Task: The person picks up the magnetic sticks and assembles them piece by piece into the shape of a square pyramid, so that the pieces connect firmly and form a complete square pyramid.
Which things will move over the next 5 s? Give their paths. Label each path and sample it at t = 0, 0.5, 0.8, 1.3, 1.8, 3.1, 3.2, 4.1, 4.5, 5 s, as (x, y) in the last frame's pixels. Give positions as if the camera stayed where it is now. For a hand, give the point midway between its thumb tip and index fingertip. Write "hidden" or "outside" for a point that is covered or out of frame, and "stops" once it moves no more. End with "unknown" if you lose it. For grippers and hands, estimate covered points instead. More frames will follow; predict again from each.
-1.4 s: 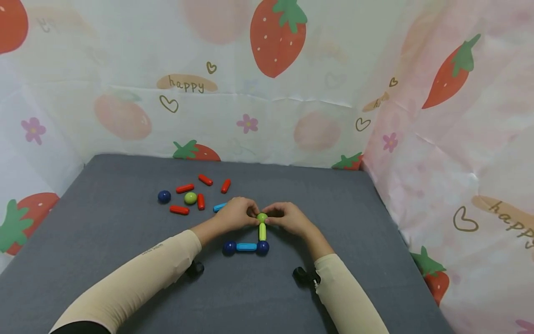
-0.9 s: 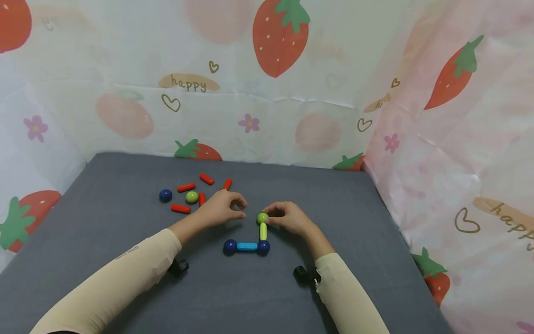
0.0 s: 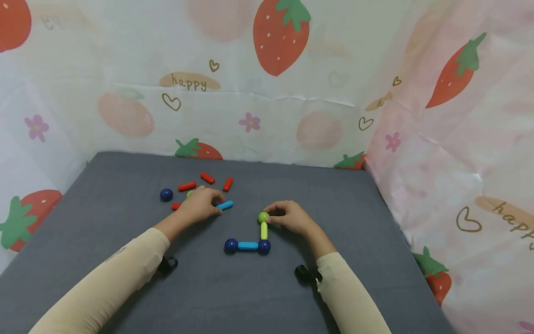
light blue magnetic stick: (224, 206) (227, 205) (234, 206) (246, 212) (249, 217) stops
left hand: (224, 204) (226, 204) (233, 205) (243, 210) (246, 214) (246, 212) (245, 211) (221, 196) (205, 190) (198, 190)

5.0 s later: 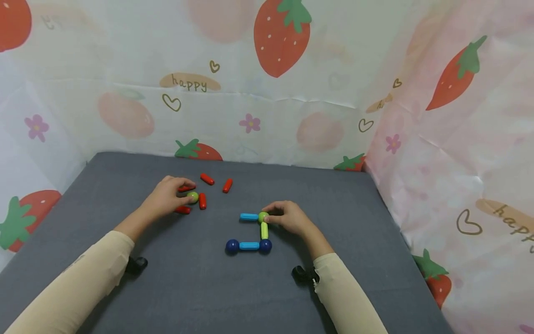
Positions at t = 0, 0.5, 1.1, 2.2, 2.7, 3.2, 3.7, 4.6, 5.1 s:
lime green magnetic ball: (193, 197) (193, 196) (193, 196) (212, 198) (228, 212) (234, 218) stops
left hand: (197, 191) (196, 194) (197, 195) (214, 198) (230, 209) (235, 214) (235, 214) (233, 208) (229, 192)

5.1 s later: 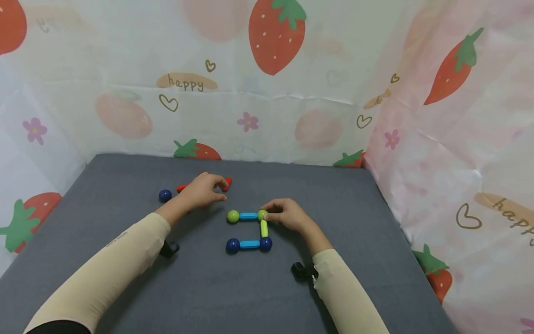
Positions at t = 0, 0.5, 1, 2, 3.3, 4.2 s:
red magnetic stick: (228, 184) (228, 183) (228, 183) (231, 181) (222, 210) (229, 226)
left hand: (228, 192) (230, 183) (231, 183) (231, 181) (223, 207) (229, 221)

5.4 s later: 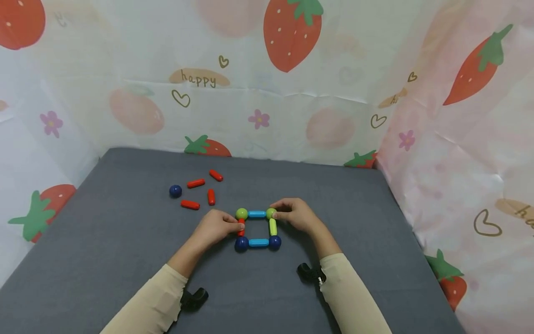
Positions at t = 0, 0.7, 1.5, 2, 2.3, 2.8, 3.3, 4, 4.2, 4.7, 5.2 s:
red magnetic stick: (190, 204) (190, 204) (190, 204) (190, 204) (191, 206) (192, 207) (197, 201) (229, 202) (234, 209) (239, 228) (239, 228)
left hand: (240, 223) (238, 219) (210, 198) (197, 200) (197, 202) (197, 205) (202, 200) (231, 201) (235, 208) (240, 224) (241, 225)

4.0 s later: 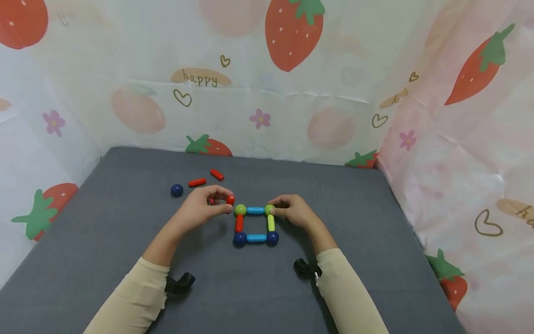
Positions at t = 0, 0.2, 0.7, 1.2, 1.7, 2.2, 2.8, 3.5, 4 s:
magnetic ball-and-stick assembly: (271, 224) (271, 223) (271, 223) (271, 223) (271, 223) (272, 223) (272, 222) (272, 213) (264, 203)
red magnetic stick: (239, 224) (239, 224) (239, 224) (239, 224) (239, 224) (241, 219) (240, 219) (244, 225) (251, 227)
red magnetic stick: (230, 201) (235, 208) (240, 228) (240, 228) (240, 228) (241, 229) (242, 229) (253, 229) (267, 225)
left hand: (232, 200) (236, 207) (242, 223) (242, 224) (237, 200) (243, 207) (243, 207) (241, 210) (239, 217)
right hand: (266, 205) (266, 205) (267, 205) (267, 205) (267, 205) (267, 204) (273, 217) (275, 219) (273, 204)

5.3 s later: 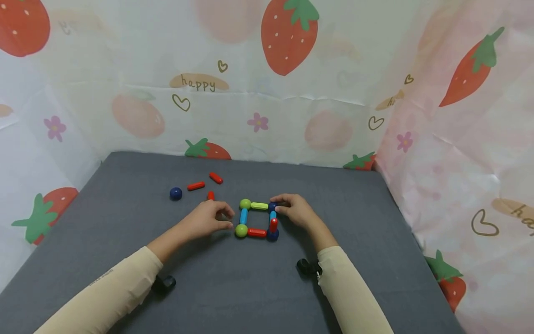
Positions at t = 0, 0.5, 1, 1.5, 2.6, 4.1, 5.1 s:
red magnetic stick: (210, 197) (210, 197) (212, 197) (215, 196) (224, 192) (243, 222) (244, 223)
left hand: (233, 217) (219, 197) (215, 195) (217, 196) (227, 193) (244, 220) (242, 219)

